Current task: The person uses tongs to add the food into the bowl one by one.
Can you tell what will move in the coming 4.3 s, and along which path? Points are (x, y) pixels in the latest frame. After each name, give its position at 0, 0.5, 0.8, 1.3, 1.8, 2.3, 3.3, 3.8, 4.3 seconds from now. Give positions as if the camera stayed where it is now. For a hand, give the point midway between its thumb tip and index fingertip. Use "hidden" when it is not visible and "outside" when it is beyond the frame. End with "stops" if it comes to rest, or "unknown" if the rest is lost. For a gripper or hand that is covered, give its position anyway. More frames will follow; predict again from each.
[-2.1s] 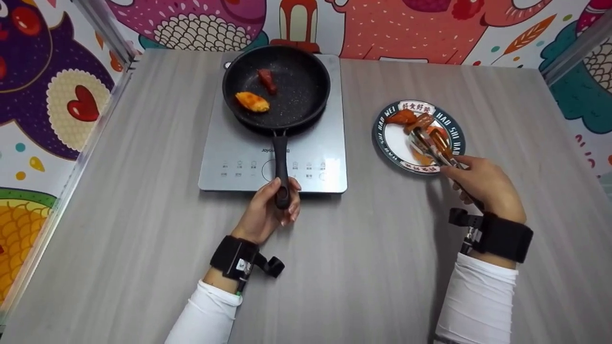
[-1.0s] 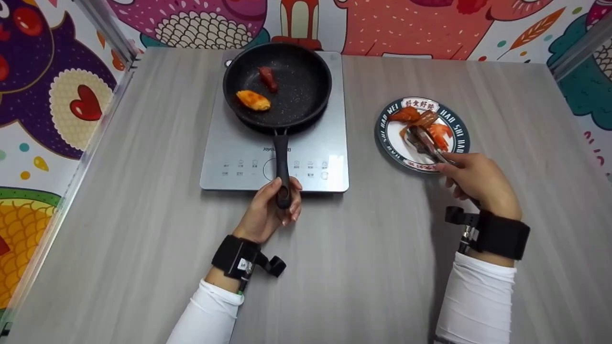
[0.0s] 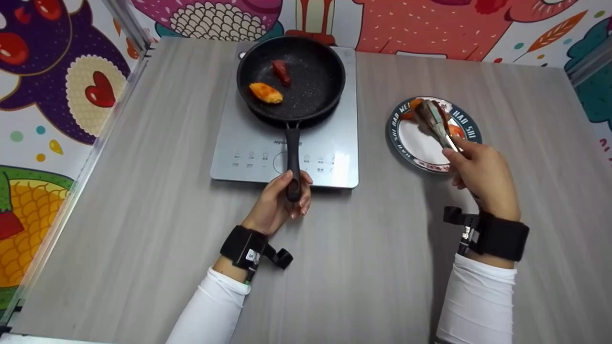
metal tongs: (446, 138) (405, 118) (370, 113) (343, 117) (331, 109) (330, 105) (312, 95) (297, 93) (287, 90)
orange chicken wing: (420, 108) (377, 82) (338, 78) (310, 86) (299, 81) (299, 80) (284, 83) (271, 86) (264, 81)
right hand: (444, 149) (407, 131) (375, 128) (349, 131) (336, 121) (334, 116) (319, 111) (303, 106) (295, 103)

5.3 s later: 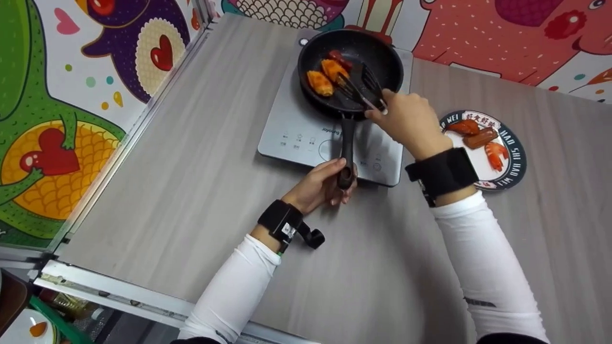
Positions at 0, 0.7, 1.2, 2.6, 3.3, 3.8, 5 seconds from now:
metal tongs: (369, 96) (381, 112) (390, 126) (472, 136) (499, 149) (514, 162) (511, 171)
right hand: (374, 111) (384, 128) (394, 139) (473, 148) (504, 159) (520, 169) (513, 182)

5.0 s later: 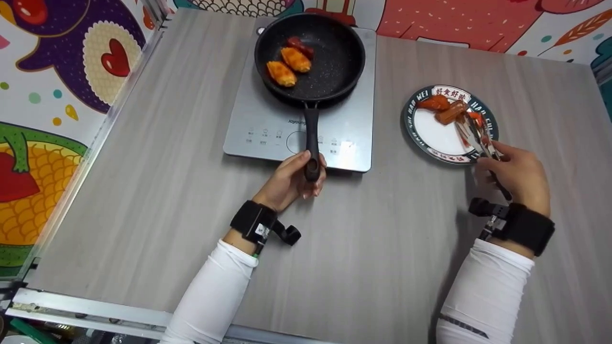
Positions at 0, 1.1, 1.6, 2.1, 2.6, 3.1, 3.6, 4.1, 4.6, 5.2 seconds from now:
metal tongs: (481, 143) (477, 124) (441, 103) (404, 88) (382, 83) (367, 91) (355, 90) (354, 84) (350, 70) (349, 56)
orange shrimp: (471, 124) (465, 98) (425, 75) (387, 54) (365, 49) (349, 62) (335, 75) (332, 72) (328, 65) (325, 59)
right hand: (484, 154) (476, 135) (441, 115) (406, 103) (387, 99) (372, 105) (360, 103) (357, 97) (353, 82) (351, 66)

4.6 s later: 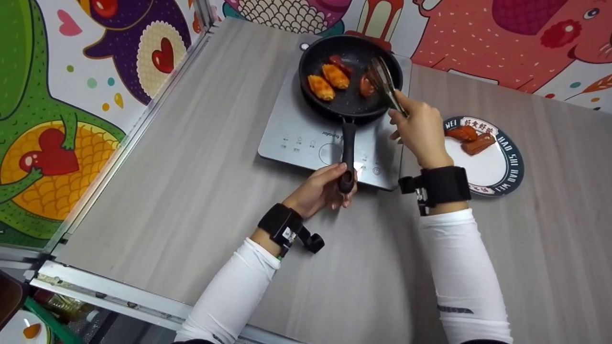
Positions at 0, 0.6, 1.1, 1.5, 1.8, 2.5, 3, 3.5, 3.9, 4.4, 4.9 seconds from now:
metal tongs: (390, 92) (389, 79) (387, 77) (388, 80) (392, 89) (404, 115) (419, 123) (483, 123) (516, 139) (510, 165) (496, 161)
right hand: (391, 103) (390, 88) (388, 86) (388, 87) (394, 98) (407, 128) (428, 138) (489, 140) (520, 158) (512, 174) (501, 173)

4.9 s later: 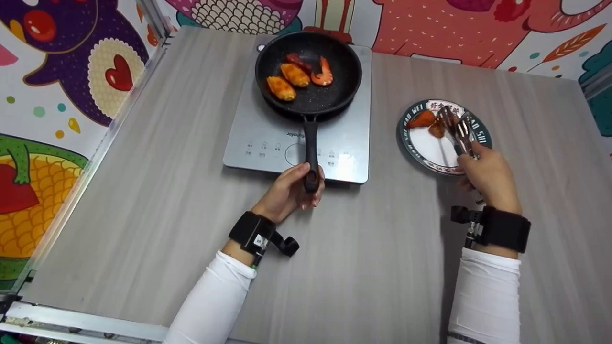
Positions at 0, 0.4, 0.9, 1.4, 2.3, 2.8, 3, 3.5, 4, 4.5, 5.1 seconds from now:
metal tongs: (462, 140) (452, 143) (451, 139) (458, 139) (423, 113) (381, 120) (375, 122) (363, 123) (350, 117) (345, 106) (352, 87)
brown sausage: (441, 125) (438, 122) (435, 119) (434, 116) (399, 75) (348, 82) (341, 87) (327, 88) (313, 85) (306, 95) (319, 89)
right hand: (468, 152) (456, 154) (457, 153) (459, 148) (424, 123) (383, 130) (378, 133) (365, 133) (353, 126) (351, 118) (361, 102)

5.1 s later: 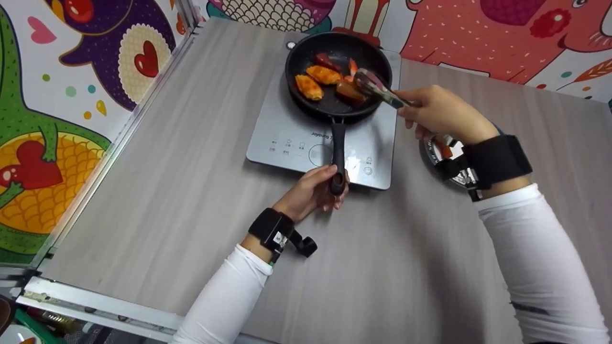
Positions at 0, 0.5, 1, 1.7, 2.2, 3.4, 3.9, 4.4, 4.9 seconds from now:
metal tongs: (384, 92) (386, 86) (379, 90) (375, 95) (382, 106) (405, 139) (454, 132) (469, 141) (489, 153)
right hand: (392, 108) (392, 102) (386, 105) (382, 113) (389, 130) (414, 157) (460, 154) (472, 164) (489, 171)

